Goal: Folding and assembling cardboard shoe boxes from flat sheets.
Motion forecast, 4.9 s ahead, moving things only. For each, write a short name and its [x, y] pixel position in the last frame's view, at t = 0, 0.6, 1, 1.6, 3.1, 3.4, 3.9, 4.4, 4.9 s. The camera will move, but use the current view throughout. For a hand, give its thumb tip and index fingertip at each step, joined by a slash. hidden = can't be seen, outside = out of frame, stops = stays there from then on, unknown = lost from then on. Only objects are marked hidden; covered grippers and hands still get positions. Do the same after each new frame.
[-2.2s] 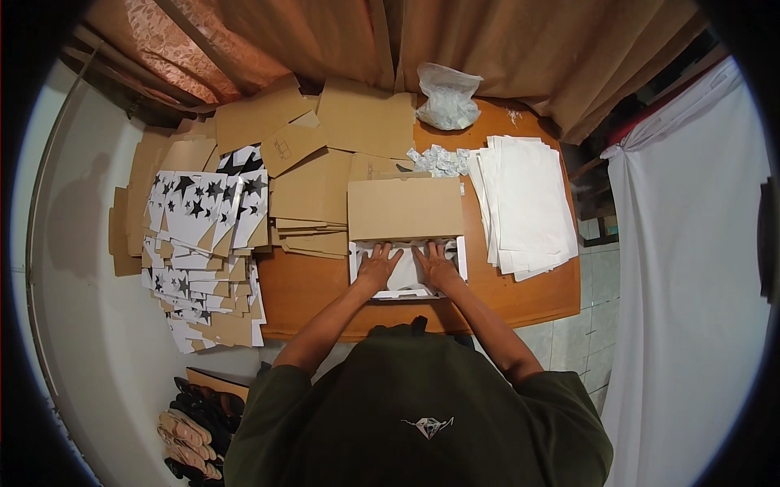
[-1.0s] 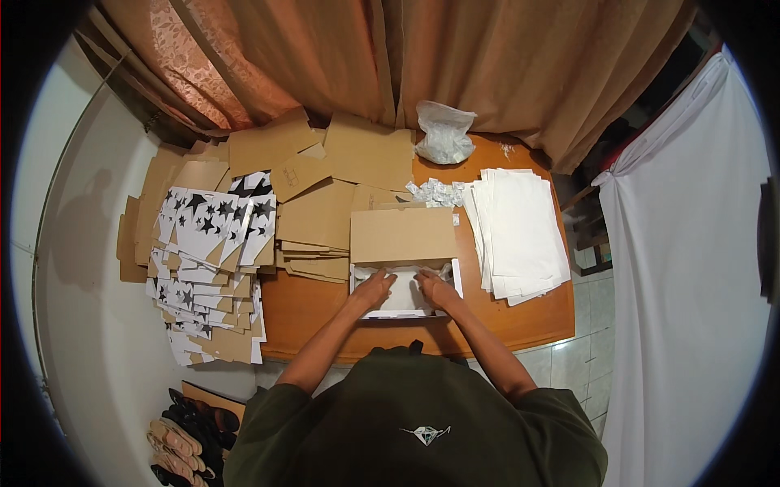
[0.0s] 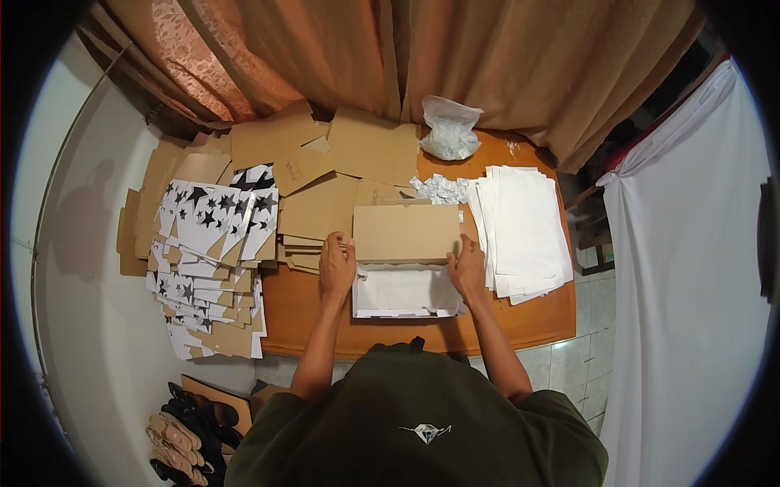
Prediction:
star-patterned shoe box: [407, 262] [398, 264] [363, 290] stops
white tissue paper sheet: [406, 291] [402, 296] [371, 320] [374, 320] [362, 321] stops
small silica gel packet: hidden hidden hidden hidden [437, 236] [399, 277] [385, 296] [371, 315] [371, 315]
left hand: [357, 243]/[348, 237] [350, 301]/[342, 281] [323, 328]/[310, 311] [352, 293]/[334, 277] [435, 234]/[434, 233] [399, 279]/[395, 278] [346, 295]/[338, 286] [331, 267]/[325, 226] [330, 256]/[326, 237]
right hand: [448, 255]/[459, 239] [452, 271]/[458, 249] [414, 291]/[418, 269] [422, 277]/[433, 254] [442, 231]/[441, 233] [405, 275]/[403, 274] [377, 287]/[371, 276] [366, 267]/[356, 213] [372, 246]/[365, 224]

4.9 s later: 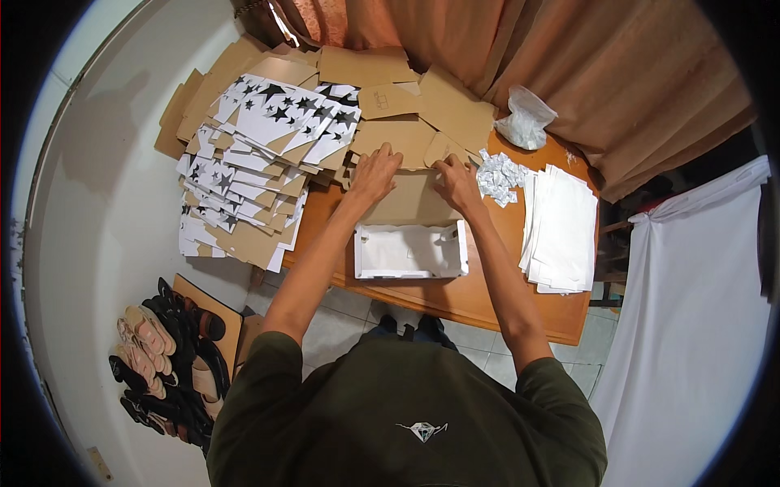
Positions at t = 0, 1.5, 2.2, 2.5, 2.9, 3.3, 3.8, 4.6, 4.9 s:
star-patterned shoe box: [409, 228] [409, 232] [409, 233] [410, 232] [409, 230] [409, 234] [402, 243] [282, 374] [154, 485]
left hand: [391, 186]/[395, 167] [386, 264]/[395, 253] [400, 265]/[401, 258] [401, 263]/[401, 257] [402, 264]/[406, 254] [441, 285]/[427, 270] [451, 285]/[409, 279] [332, 384]/[275, 398] [217, 451]/[156, 470]
right hand: [434, 190]/[434, 167] [435, 264]/[429, 257] [423, 270]/[419, 260] [420, 264]/[420, 256] [420, 260]/[421, 252] [452, 221]/[454, 199] [453, 246]/[443, 211] [352, 345]/[324, 317] [228, 418]/[173, 439]

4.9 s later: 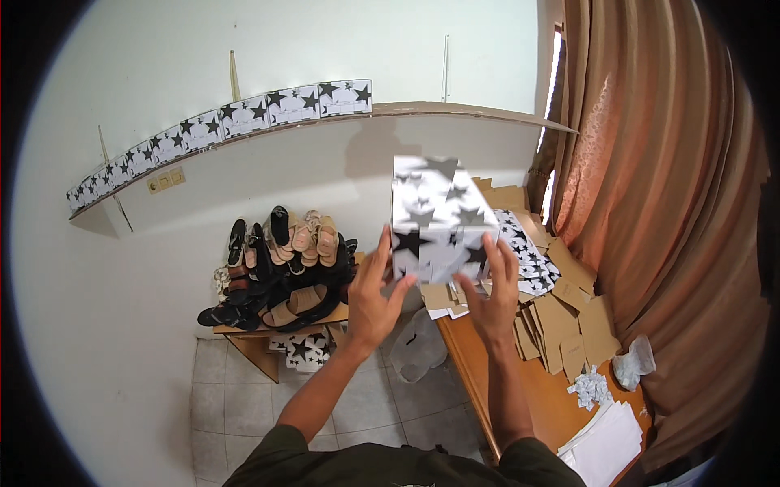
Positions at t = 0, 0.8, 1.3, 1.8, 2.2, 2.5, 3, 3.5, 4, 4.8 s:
star-patterned shoe box: [440, 222] [428, 80] [400, 93] [398, 99] [393, 99] [396, 92] stops
left hand: [411, 280]/[386, 231] [409, 102]/[412, 68] [393, 106]/[392, 81] [393, 118]/[391, 98] [393, 123]/[386, 106] [394, 128]/[388, 111] [419, 264]/[416, 254] [441, 311]/[441, 300] [476, 295]/[476, 285] [506, 284]/[513, 269]
right hand: [459, 276]/[487, 236] [448, 102]/[466, 70] [420, 104]/[433, 79] [410, 114]/[417, 97] [400, 120]/[406, 108] [410, 126]/[418, 110] [465, 257]/[474, 248] [495, 327]/[507, 323] [515, 299]/[523, 295] [521, 272]/[533, 273]

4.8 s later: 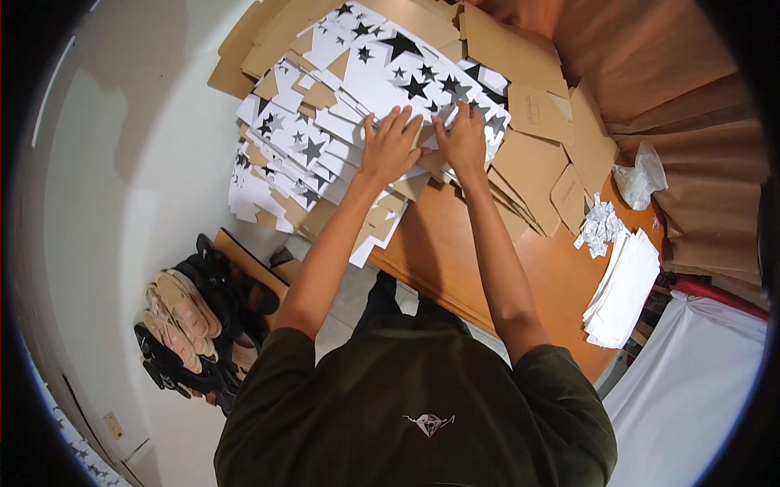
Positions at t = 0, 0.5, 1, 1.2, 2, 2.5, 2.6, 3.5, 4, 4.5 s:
star-patterned shoe box: [390, 79] [389, 67] [389, 64] [390, 54] outside [649, 255] [645, 287] [588, 349] [582, 321] [578, 312]
left hand: [422, 150]/[418, 117] [423, 147]/[419, 117] [430, 140]/[418, 102] [430, 145]/[416, 92] [481, 57]/[483, 35] [604, 245]/[607, 245] [607, 263]/[608, 268] [573, 354]/[577, 335] [557, 306]/[565, 284] [551, 301]/[564, 274]
right hand: [437, 120]/[459, 106] [441, 108]/[478, 98] [446, 99]/[476, 98] [457, 83]/[476, 81] [506, 179]/[635, 114] [533, 315]/[623, 280] [547, 335]/[626, 307] [588, 332]/[601, 308] [575, 310]/[597, 303] [569, 303]/[595, 301]

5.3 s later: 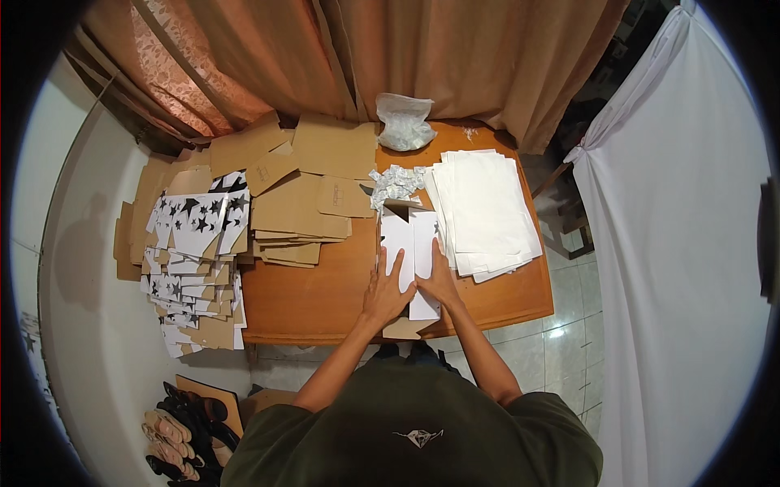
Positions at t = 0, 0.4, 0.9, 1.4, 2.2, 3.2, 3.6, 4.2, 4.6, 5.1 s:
star-patterned shoe box: [408, 264] [403, 266] [396, 267] [396, 265] [402, 264] [391, 255] [377, 249] [384, 254] stops
left hand: [413, 284]/[400, 251] [402, 287]/[392, 254] [396, 290]/[383, 255] [384, 257]/[373, 227] [374, 230]/[360, 196] [345, 251]/[330, 234] [335, 259]/[313, 245] [355, 275]/[341, 251] [384, 268]/[371, 244] [395, 270]/[395, 250]
right hand: [412, 276]/[437, 238] [400, 276]/[425, 238] [393, 282]/[409, 241] [396, 284]/[409, 242] [402, 276]/[409, 234] [457, 248]/[444, 260] [440, 230]/[432, 224] [407, 259]/[432, 236] [406, 277]/[419, 246] [411, 279]/[418, 249]

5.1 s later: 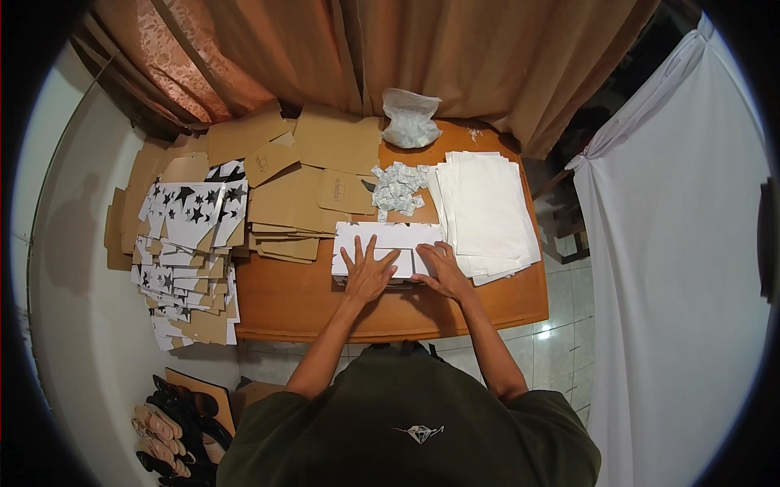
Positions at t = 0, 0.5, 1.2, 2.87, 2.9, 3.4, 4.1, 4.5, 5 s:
star-patterned shoe box: [388, 254] [387, 254] [388, 254] [390, 251] [391, 250] [395, 207] [390, 251] [392, 267] [394, 259]
left hand: [396, 269]/[397, 249] [397, 268]/[395, 248] [369, 272]/[358, 253] [357, 259]/[337, 242] [358, 259]/[337, 247] [349, 246]/[313, 227] [346, 277]/[332, 258] [325, 265]/[330, 257] [357, 266]/[364, 275]
right hand: [413, 279]/[421, 250] [410, 281]/[416, 253] [411, 270]/[420, 257] [428, 250]/[445, 230] [430, 251]/[446, 235] [450, 237]/[473, 218] [439, 268]/[446, 250] [431, 277]/[454, 258] [435, 263]/[455, 252]

